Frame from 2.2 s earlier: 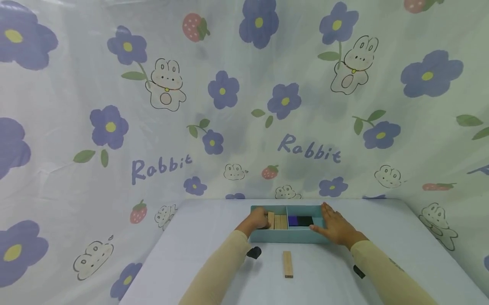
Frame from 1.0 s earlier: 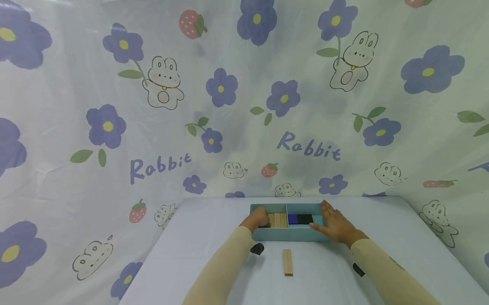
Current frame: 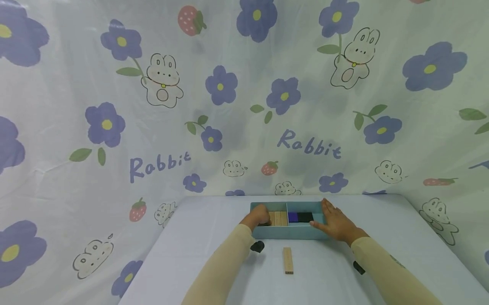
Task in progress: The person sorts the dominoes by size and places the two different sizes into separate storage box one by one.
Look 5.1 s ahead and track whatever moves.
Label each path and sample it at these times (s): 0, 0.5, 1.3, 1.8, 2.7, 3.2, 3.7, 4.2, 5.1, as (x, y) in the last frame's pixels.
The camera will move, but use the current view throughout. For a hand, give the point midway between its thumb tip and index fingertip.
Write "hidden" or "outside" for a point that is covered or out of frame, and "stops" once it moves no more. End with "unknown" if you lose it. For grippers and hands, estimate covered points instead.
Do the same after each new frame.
large plain wooden domino: (288, 260) (288, 260) (288, 260) (288, 260) (288, 260) (288, 260) (289, 260) (288, 260) (276, 250)
left hand: (262, 221) (262, 220) (263, 215) (266, 221) (277, 246) (278, 255) (280, 260) (280, 260) (269, 248)

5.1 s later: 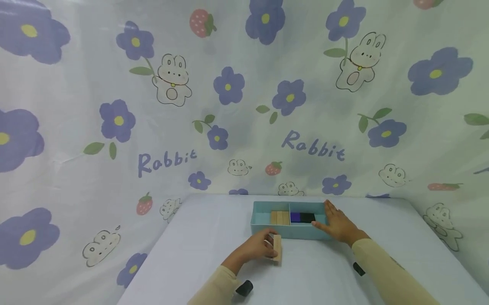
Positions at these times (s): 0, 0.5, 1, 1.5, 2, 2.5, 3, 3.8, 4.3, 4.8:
large plain wooden domino: (277, 248) (268, 230) (264, 220) (266, 212) (270, 212) (269, 216) (269, 216) (270, 218) (270, 218) hidden
left hand: (270, 246) (259, 228) (256, 220) (258, 212) (261, 213) (259, 217) stops

